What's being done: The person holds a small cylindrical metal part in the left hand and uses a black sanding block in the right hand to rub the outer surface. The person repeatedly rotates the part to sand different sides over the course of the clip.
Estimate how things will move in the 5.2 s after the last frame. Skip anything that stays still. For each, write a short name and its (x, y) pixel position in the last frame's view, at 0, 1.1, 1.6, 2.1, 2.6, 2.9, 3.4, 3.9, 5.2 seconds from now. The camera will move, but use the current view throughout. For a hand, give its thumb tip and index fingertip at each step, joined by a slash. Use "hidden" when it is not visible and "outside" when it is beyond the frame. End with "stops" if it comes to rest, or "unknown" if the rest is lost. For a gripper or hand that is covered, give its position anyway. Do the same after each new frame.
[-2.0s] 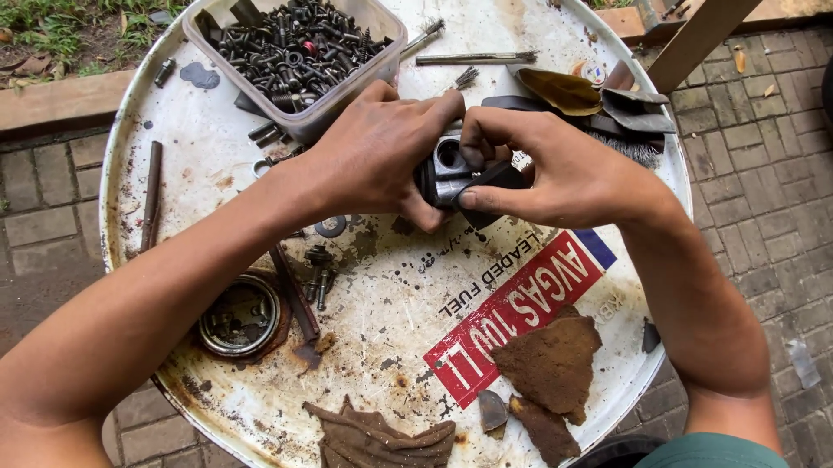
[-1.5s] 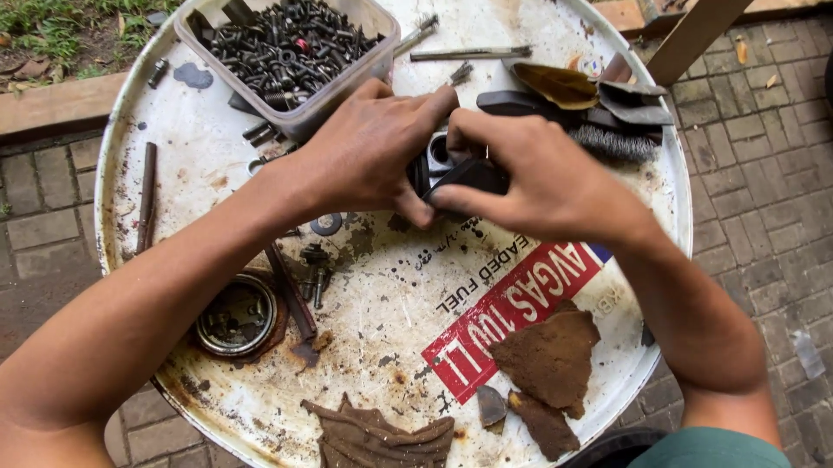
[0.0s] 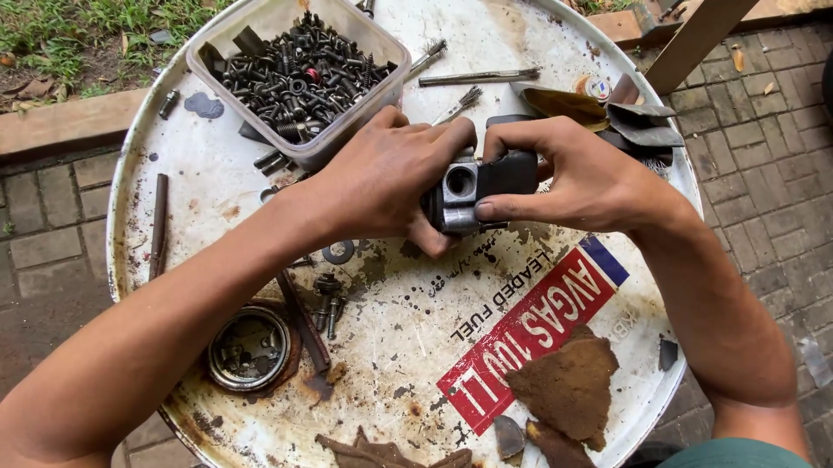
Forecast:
black sanding pad: (508, 175) (485, 180) (486, 178) (500, 170) (479, 176) (476, 177) (493, 169) (494, 170) (550, 136)
left hand: (438, 250)/(453, 165) (446, 261)/(459, 160) (445, 256)/(455, 165) (449, 266)/(456, 162) (449, 262)/(459, 160) (447, 266)/(458, 158) (449, 260)/(461, 155) (449, 261)/(461, 162) (439, 251)/(453, 168)
right hand: (478, 215)/(496, 187) (463, 220)/(469, 181) (464, 218)/(467, 189) (479, 213)/(480, 175) (459, 213)/(448, 168) (455, 211)/(453, 164) (480, 212)/(468, 165) (478, 212)/(471, 172) (546, 168)/(521, 155)

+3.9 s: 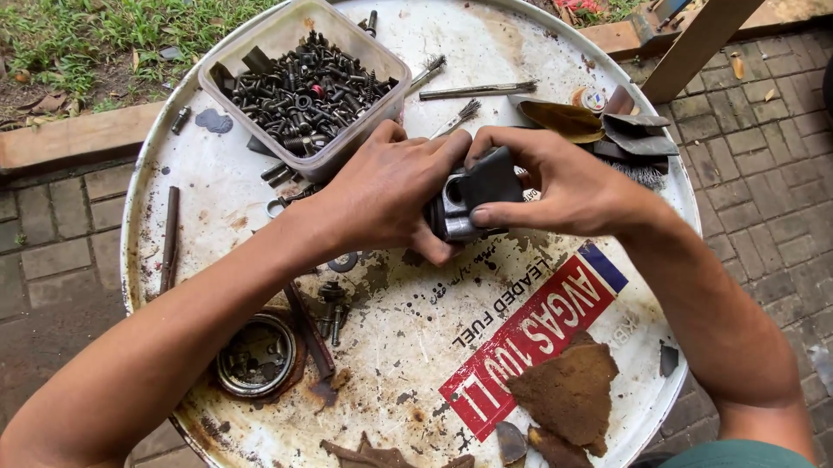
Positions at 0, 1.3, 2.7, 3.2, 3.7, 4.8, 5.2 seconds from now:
black sanding pad: (491, 179) (543, 146) (463, 214) (471, 210) (495, 171) (494, 210) (496, 204)
left hand: (450, 268)/(459, 172) (439, 258)/(452, 178) (436, 259)/(454, 179) (442, 257)/(454, 179) (450, 258)/(478, 139) (450, 266)/(453, 177) (453, 269)/(452, 179)
right hand: (476, 220)/(468, 182) (539, 177)/(516, 165) (455, 245)/(458, 205) (456, 233)/(458, 221) (478, 198)/(467, 140) (466, 227)/(456, 215) (476, 228)/(459, 218)

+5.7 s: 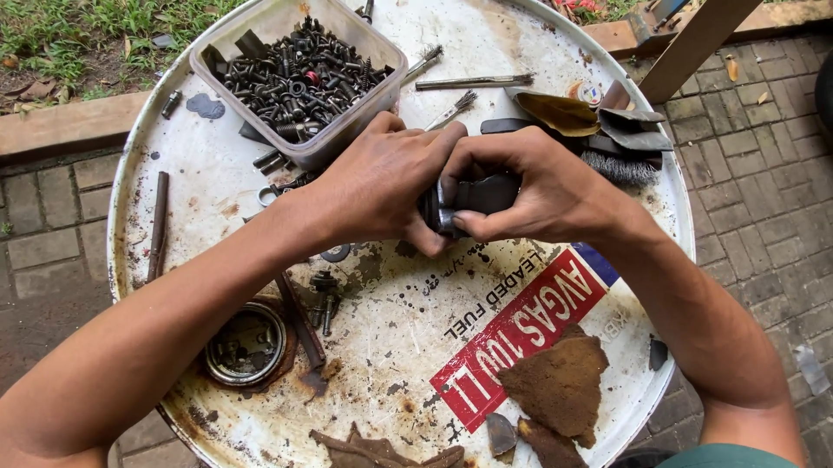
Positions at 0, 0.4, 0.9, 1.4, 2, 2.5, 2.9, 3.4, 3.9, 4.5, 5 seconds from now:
black sanding pad: (487, 194) (484, 190) (486, 191) (493, 192) (493, 195) (497, 193) (492, 189) (494, 189) (485, 187) (476, 184) (470, 182)
left hand: (442, 247)/(448, 168) (446, 251)/(475, 150) (443, 253)/(470, 155) (446, 253)/(462, 163) (445, 254)/(453, 168) (446, 261)/(456, 164) (445, 258)/(461, 161) (445, 250)/(460, 164) (443, 255)/(448, 178) (441, 256)/(452, 170) (440, 251)/(453, 171)
right hand: (462, 224)/(449, 201) (455, 226)/(435, 180) (458, 222)/(442, 182) (470, 225)/(449, 193) (465, 227)/(455, 196) (470, 221)/(474, 200) (462, 218)/(468, 192) (470, 219)/(470, 195) (455, 218)/(453, 196) (448, 211)/(447, 190) (447, 209)/(443, 184)

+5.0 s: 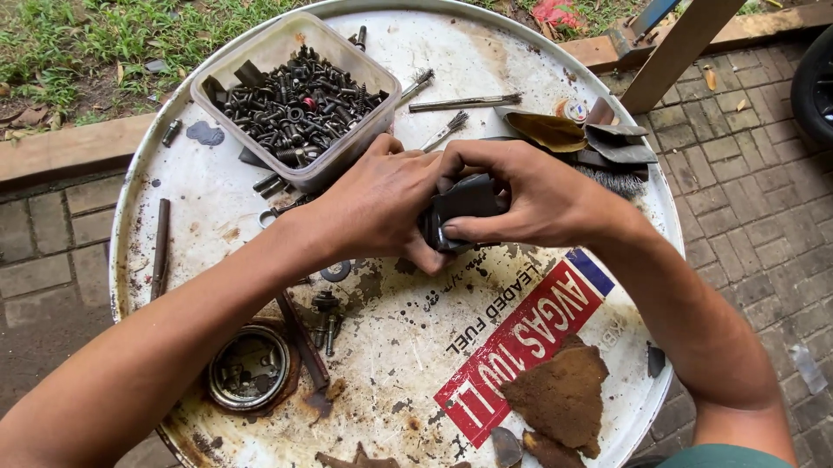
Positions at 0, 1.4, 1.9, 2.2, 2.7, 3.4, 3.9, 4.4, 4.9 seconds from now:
small cylindrical metal part with threaded port: (436, 224) (453, 213) (432, 216) (440, 215) (431, 218) (430, 224) (436, 229) (438, 225) (437, 234)
black sanding pad: (466, 200) (511, 156) (468, 210) (478, 207) (464, 218) (461, 210) (461, 211) (467, 211) (458, 210)
left hand: (438, 267)/(449, 189) (446, 273)/(472, 170) (447, 263)/(454, 189) (452, 266)/(451, 191) (442, 267)/(448, 194) (446, 260)/(443, 186) (445, 270)/(443, 186) (451, 280)/(445, 186) (448, 256)/(450, 191)
right hand: (445, 227)/(440, 203) (510, 172)/(496, 148) (465, 232)/(474, 223) (461, 242)/(481, 232) (460, 244)/(471, 226) (450, 237)/(475, 216) (450, 237)/(478, 219) (459, 233)/(489, 214) (450, 234)/(458, 204)

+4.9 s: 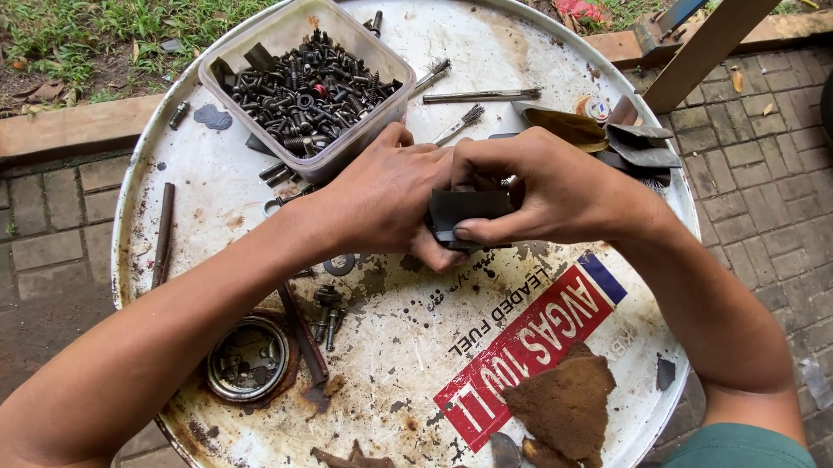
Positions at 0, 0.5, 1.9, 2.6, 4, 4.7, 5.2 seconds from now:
small cylindrical metal part with threaded port: (446, 233) (445, 229) (453, 226) (463, 217) (462, 209) stops
black sanding pad: (470, 209) (477, 208) (485, 209) (503, 173) (509, 209) (505, 209) (501, 203)
left hand: (457, 256)/(463, 188) (462, 264)/(471, 177) (461, 275)/(473, 184) (462, 276)/(472, 171) (484, 273)/(444, 163) (479, 266)/(445, 174) (479, 277)/(442, 178)
right hand: (460, 235)/(470, 204) (467, 235)/(470, 204) (473, 234)/(481, 218) (492, 201)/(501, 188) (489, 243)/(478, 230) (483, 234)/(500, 224) (476, 232)/(486, 236)

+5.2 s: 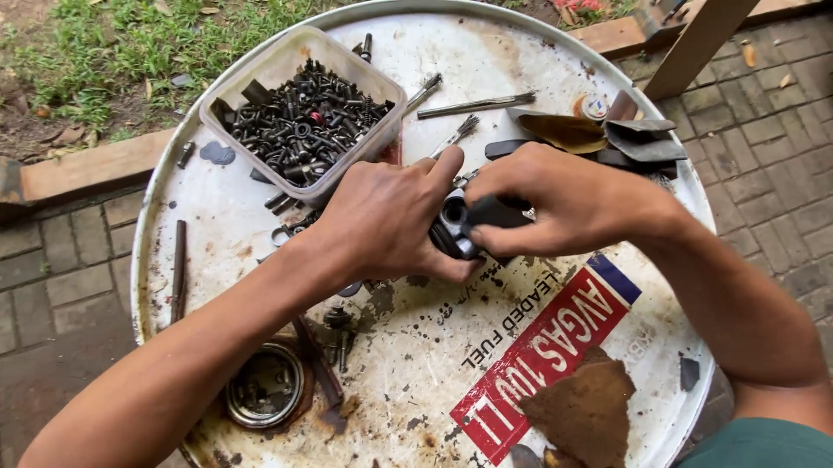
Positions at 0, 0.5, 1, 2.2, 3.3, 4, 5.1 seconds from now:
black sanding pad: (496, 213) (503, 220) (503, 197) (494, 198) (512, 215) (483, 222) (478, 226)
left hand: (482, 286)/(438, 191) (480, 284)/(441, 185) (485, 272)/(445, 184) (483, 264)/(440, 187) (467, 279)/(467, 183) (467, 280)/(469, 186) (463, 286)/(458, 189)
right hand: (474, 244)/(484, 247) (486, 253)/(490, 243) (491, 216)/(497, 224) (473, 235)/(501, 231) (489, 246)/(478, 224) (474, 257)/(479, 215) (469, 262)/(468, 227)

